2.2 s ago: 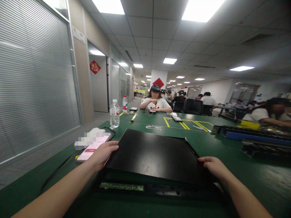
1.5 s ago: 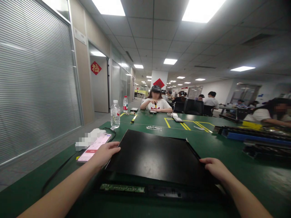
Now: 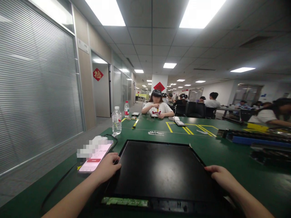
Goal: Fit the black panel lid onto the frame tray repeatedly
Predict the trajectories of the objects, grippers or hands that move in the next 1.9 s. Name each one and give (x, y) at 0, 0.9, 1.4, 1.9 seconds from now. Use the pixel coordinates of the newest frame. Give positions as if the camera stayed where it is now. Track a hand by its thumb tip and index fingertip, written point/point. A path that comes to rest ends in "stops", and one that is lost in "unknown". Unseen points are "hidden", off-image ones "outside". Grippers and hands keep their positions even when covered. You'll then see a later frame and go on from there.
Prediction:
left hand: (120, 164)/(122, 162) (117, 163)/(119, 161) (115, 159)/(121, 155) (119, 156)/(121, 150)

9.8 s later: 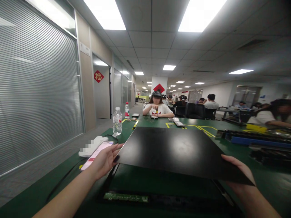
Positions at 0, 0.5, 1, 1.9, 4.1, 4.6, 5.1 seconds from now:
black flat panel lid: (176, 151) (158, 154) (156, 155) (158, 161) (160, 164) stops
left hand: (120, 146)/(125, 144) (118, 146)/(121, 138) (119, 147)/(123, 139) (124, 152)/(125, 144) (126, 158)/(126, 152) stops

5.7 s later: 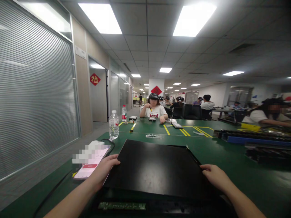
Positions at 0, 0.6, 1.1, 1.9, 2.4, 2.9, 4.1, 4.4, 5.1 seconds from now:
left hand: (122, 163)/(125, 155) (124, 158)/(125, 152) (124, 158)/(125, 153) (122, 164)/(121, 158) (121, 169)/(120, 163) (120, 169)/(120, 163) (112, 201)/(128, 168) (112, 198)/(128, 170) (119, 177)/(124, 165)

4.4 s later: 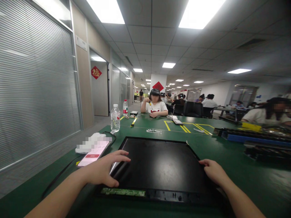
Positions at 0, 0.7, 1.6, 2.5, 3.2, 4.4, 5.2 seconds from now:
black flat panel lid: (157, 162) (157, 162) (157, 162) (158, 161) (157, 161) (159, 154) (161, 154)
left hand: (115, 185)/(130, 160) (121, 167)/(125, 155) (116, 159)/(119, 151) (118, 154)/(120, 149) (124, 155)/(126, 149) (124, 150)/(125, 137) (124, 154)/(123, 141)
right hand: (206, 169)/(197, 164) (207, 169)/(198, 163) (207, 169)/(198, 163) (207, 169)/(198, 163) (206, 169)/(198, 163) (202, 157)/(201, 157) (202, 155)/(202, 151)

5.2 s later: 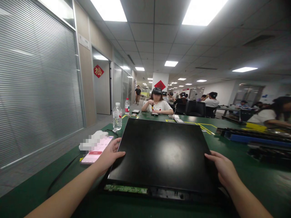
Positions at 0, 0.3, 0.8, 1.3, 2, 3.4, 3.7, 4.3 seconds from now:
black flat panel lid: (163, 152) (163, 152) (163, 150) (163, 150) (163, 152) (161, 157) (162, 158) (156, 151)
left hand: (126, 152)/(126, 139) (127, 149)/(126, 135) (127, 146)/(123, 131) (127, 146)/(123, 132) (129, 149)/(127, 134) (128, 155)/(127, 146) (128, 154)/(127, 146) (121, 145)/(122, 139)

